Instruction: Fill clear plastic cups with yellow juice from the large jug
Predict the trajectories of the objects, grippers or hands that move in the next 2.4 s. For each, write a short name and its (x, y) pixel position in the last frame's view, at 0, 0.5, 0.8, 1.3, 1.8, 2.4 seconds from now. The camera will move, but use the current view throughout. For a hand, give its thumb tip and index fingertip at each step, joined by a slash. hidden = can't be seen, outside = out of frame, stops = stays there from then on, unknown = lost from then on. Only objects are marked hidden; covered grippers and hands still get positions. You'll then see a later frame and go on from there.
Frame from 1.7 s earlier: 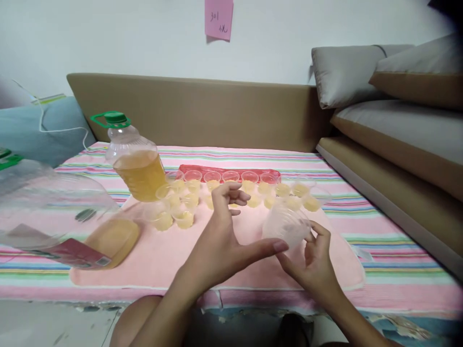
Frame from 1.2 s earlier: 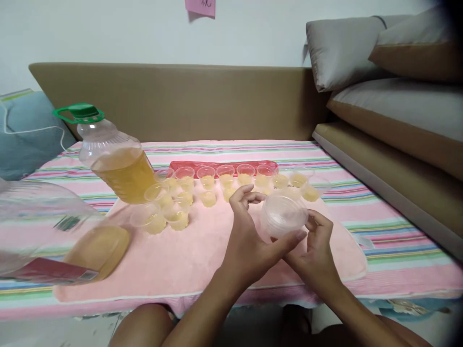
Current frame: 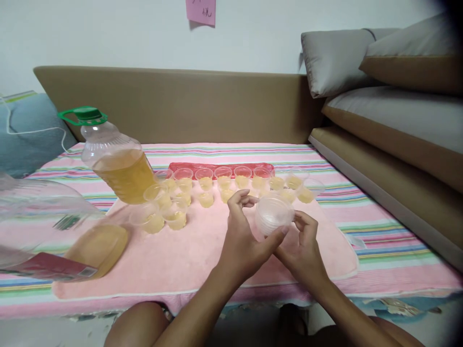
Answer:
stack of clear plastic cups: (273, 217) (273, 216) (273, 215) (271, 215) (273, 215) (301, 201)
left hand: (283, 228)/(248, 193) (281, 227)/(247, 193) (281, 226)/(247, 192) (280, 222)/(247, 192) (281, 224)/(246, 192) (238, 204)/(204, 183)
right hand: (268, 237)/(291, 214) (269, 236)/(292, 213) (269, 236)/(291, 213) (266, 236)/(291, 214) (269, 234)/(292, 214) (294, 217)/(326, 198)

